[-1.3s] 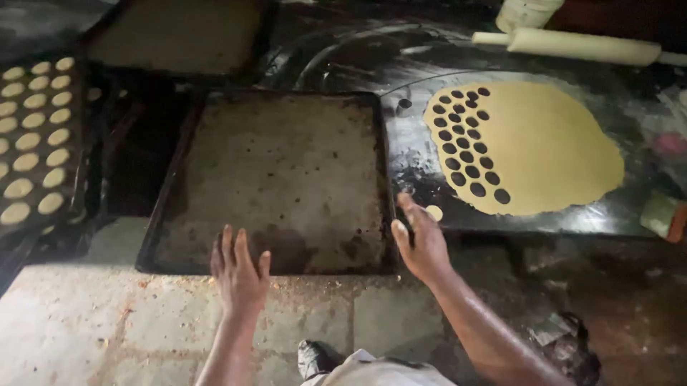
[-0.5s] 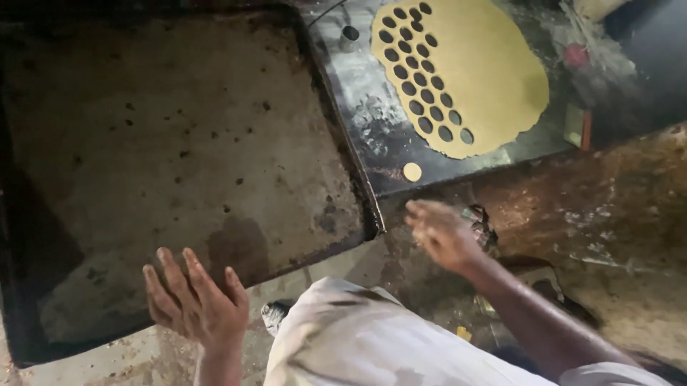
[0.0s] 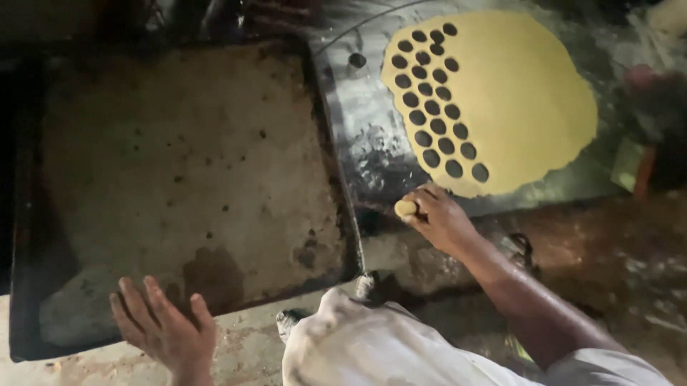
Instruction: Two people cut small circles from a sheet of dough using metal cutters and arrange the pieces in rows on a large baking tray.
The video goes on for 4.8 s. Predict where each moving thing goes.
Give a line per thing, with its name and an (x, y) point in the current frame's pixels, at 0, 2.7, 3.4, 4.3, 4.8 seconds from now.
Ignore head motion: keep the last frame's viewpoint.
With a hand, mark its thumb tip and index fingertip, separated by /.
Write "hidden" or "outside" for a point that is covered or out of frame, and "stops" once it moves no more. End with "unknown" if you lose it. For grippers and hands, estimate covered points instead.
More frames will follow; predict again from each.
small metal round cutter: (357, 62) (473, 171) (530, 141) (455, 162) (386, 200)
small dough circle: (406, 209) (403, 131) stops
left hand: (191, 293)/(147, 277) (203, 275)/(167, 270) (412, 204)/(408, 190) (423, 187)/(420, 155) (376, 200)/(370, 185)
right hand: (405, 216)/(409, 193) (499, 165)/(490, 161) (565, 129)/(555, 133) (507, 150)/(495, 146) (426, 183)/(418, 166)

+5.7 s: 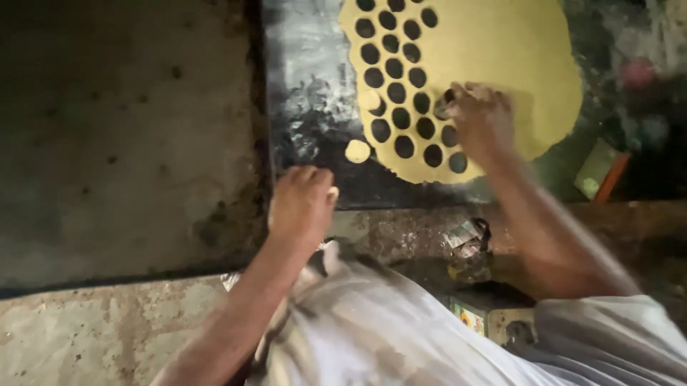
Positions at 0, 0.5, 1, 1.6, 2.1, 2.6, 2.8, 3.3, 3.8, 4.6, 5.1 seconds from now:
small metal round cutter: (447, 104) (324, 192) (296, 182) (473, 112) (423, 99) (450, 94) (474, 78) (436, 71) (165, 249) (355, 180) (469, 83)
small dough circle: (332, 193) (226, 222) (210, 225) (217, 246) stops
small dough circle: hidden (316, 200) (254, 239) stops
small dough circle: hidden hidden hidden hidden (416, 107) (341, 191) (341, 191) (344, 203) (115, 270) (142, 263) (139, 264)
small dough circle: hidden hidden hidden hidden hidden hidden hidden (426, 77) (346, 136) (177, 259) (177, 259)
left hand: (335, 194)/(328, 187) (222, 219)/(210, 213) (213, 223)/(206, 207) (206, 236)/(193, 210) (292, 213)/(283, 192) (336, 196)/(333, 178) (342, 194)/(335, 180) (344, 204)/(341, 190) (116, 271)/(97, 264) (162, 278)/(140, 245) (167, 259)/(142, 240)
right hand: (457, 111)/(451, 99) (341, 193)/(342, 195) (304, 189)/(304, 190) (482, 119)/(482, 110) (441, 96)/(433, 99) (467, 104)/(466, 97) (484, 85)/(485, 67) (449, 66)/(451, 67) (189, 254)/(195, 255) (366, 189)/(370, 182) (474, 89)/(469, 79)

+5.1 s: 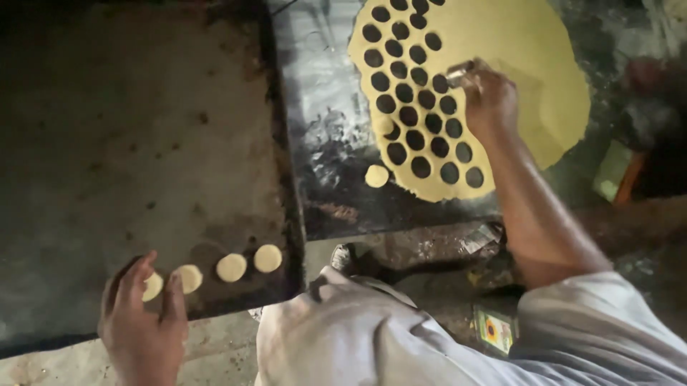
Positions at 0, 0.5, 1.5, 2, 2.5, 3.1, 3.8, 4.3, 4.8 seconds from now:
small metal round cutter: (460, 75) (442, 58) (441, 8) (394, 45) (103, 288) (279, 195) (474, 49) (458, 8) (336, 143)
small dough circle: hidden (435, 66) (331, 183) (294, 211) (17, 353) (40, 333) (69, 287) stops
small dough circle: hidden hidden hidden (386, 53) (288, 139) (114, 291) stops
left hand: (174, 273)/(148, 256) (268, 228)/(253, 209) (328, 192)/(323, 178) (307, 207)/(289, 193) (64, 315)/(31, 321) (101, 315)/(58, 286) (136, 306)/(97, 294) (180, 299)/(149, 289) (297, 174)/(291, 157)
right hand: (465, 80)/(459, 70) (459, 57)/(452, 59) (452, 18)/(447, 3) (419, 65)/(424, 56) (125, 289)/(126, 282) (291, 205)/(302, 194) (481, 56)/(482, 51) (483, 4)/outside (366, 136)/(351, 128)

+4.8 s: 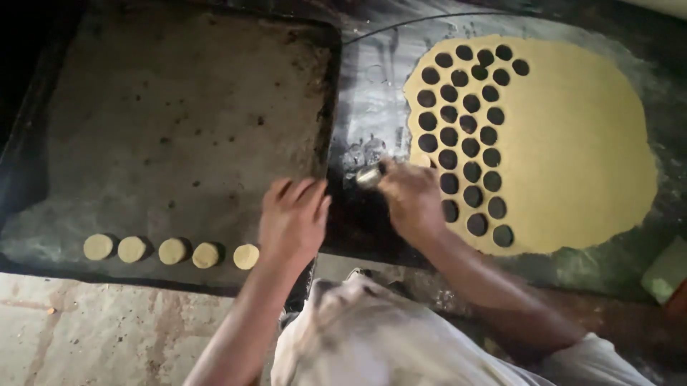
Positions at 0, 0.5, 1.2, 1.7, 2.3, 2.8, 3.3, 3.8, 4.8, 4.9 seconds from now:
small metal round cutter: (370, 176) (536, 83) (511, 54) (230, 213) (161, 239) (432, 189) (501, 205) (533, 207) (493, 192) (533, 195)
small dough circle: hidden (374, 192) (376, 201) (175, 294) (67, 296) (99, 241) hidden hidden hidden hidden
small dough circle: hidden hidden hidden (221, 220) (84, 265) stops
left hand: (327, 199)/(325, 182) (373, 198)/(375, 180) (380, 206)/(378, 188) (186, 289)/(175, 285) (75, 284)/(56, 288) (119, 252)/(92, 224) (154, 249)/(132, 232) (190, 246)/(171, 226) (356, 235)/(361, 216) (358, 231)/(358, 214)
right hand: (401, 176)/(388, 165) (551, 78)/(549, 77) (526, 39)/(517, 48) (239, 210)/(243, 213) (175, 241)/(163, 224) (440, 209)/(447, 212) (518, 211)/(515, 215) (540, 220)/(536, 217) (510, 205)/(500, 214) (541, 206)/(537, 208)

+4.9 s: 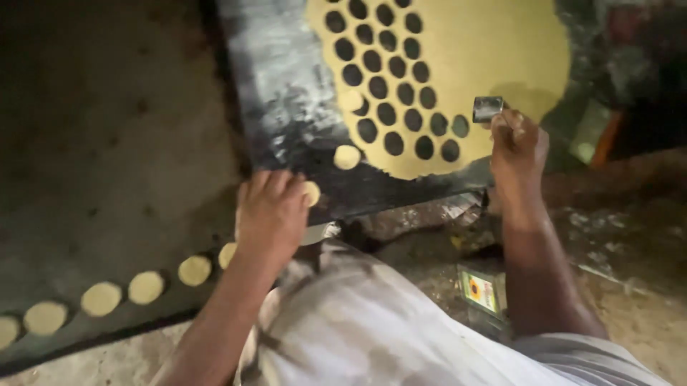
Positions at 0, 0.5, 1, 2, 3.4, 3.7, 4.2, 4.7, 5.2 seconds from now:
small metal round cutter: (488, 109) (473, 104) (299, 185) (380, 177) (428, 148) (520, 118) (461, 84) (453, 77) (332, 156)
small dough circle: (309, 194) (327, 199) (217, 231) (202, 215) (189, 223) stops
small dough circle: hidden hidden (291, 190) (227, 211) stops
small dough circle: hidden hidden hidden hidden hidden hidden hidden (443, 85) (296, 188)
left hand: (313, 199)/(308, 180) (324, 202)/(319, 193) (215, 230)/(195, 217) (230, 216)/(213, 188) (180, 192)/(176, 178) (176, 202)/(176, 183) (205, 232)/(184, 210) (207, 220)/(175, 197) (286, 202)/(281, 180)
right hand: (498, 119)/(494, 123) (497, 107)/(480, 111) (315, 185)/(312, 186) (392, 186)/(398, 180) (450, 157)/(445, 157) (518, 139)/(512, 141) (472, 97)/(469, 93) (473, 81)/(467, 82) (357, 162)/(347, 161)

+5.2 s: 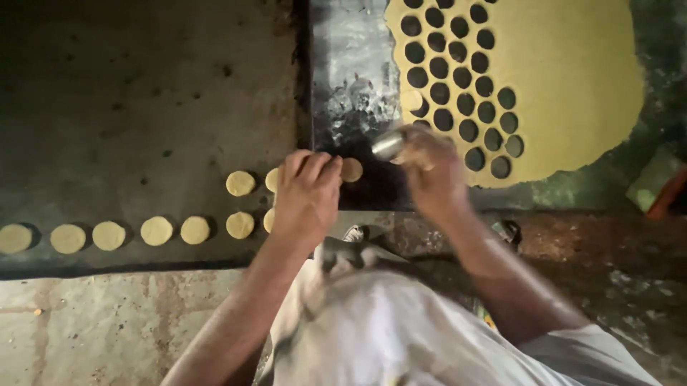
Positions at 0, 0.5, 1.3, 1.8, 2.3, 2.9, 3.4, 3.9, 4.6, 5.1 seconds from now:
small metal round cutter: (389, 146) (525, 72) (303, 158) (255, 160) (375, 169) (517, 120) (518, 61) (378, 136) (532, 37) (420, 60)
small dough circle: (350, 169) (347, 174) (235, 207) (166, 212) (182, 198) (161, 193) stops
small dough circle: hidden hidden (296, 165) (205, 190) stops
small dough circle: hidden hidden hidden hidden hidden hidden hidden hidden (348, 162) (326, 190)
left hand: (337, 181)/(337, 159) (350, 177)/(344, 164) (233, 204)/(216, 194) (166, 209)/(144, 202) (200, 213)/(177, 178) (156, 198)/(146, 175) (243, 198)/(229, 183) (334, 170)/(331, 154) (349, 169)/(347, 151) (323, 186)/(311, 177)
right hand: (412, 156)/(403, 153) (532, 82)/(531, 77) (318, 155)/(319, 154) (274, 165)/(274, 168) (386, 183)/(395, 177) (535, 143)/(538, 139) (527, 69)/(518, 65) (404, 151)/(393, 148) (537, 46)/(536, 42) (447, 59)/(436, 47)

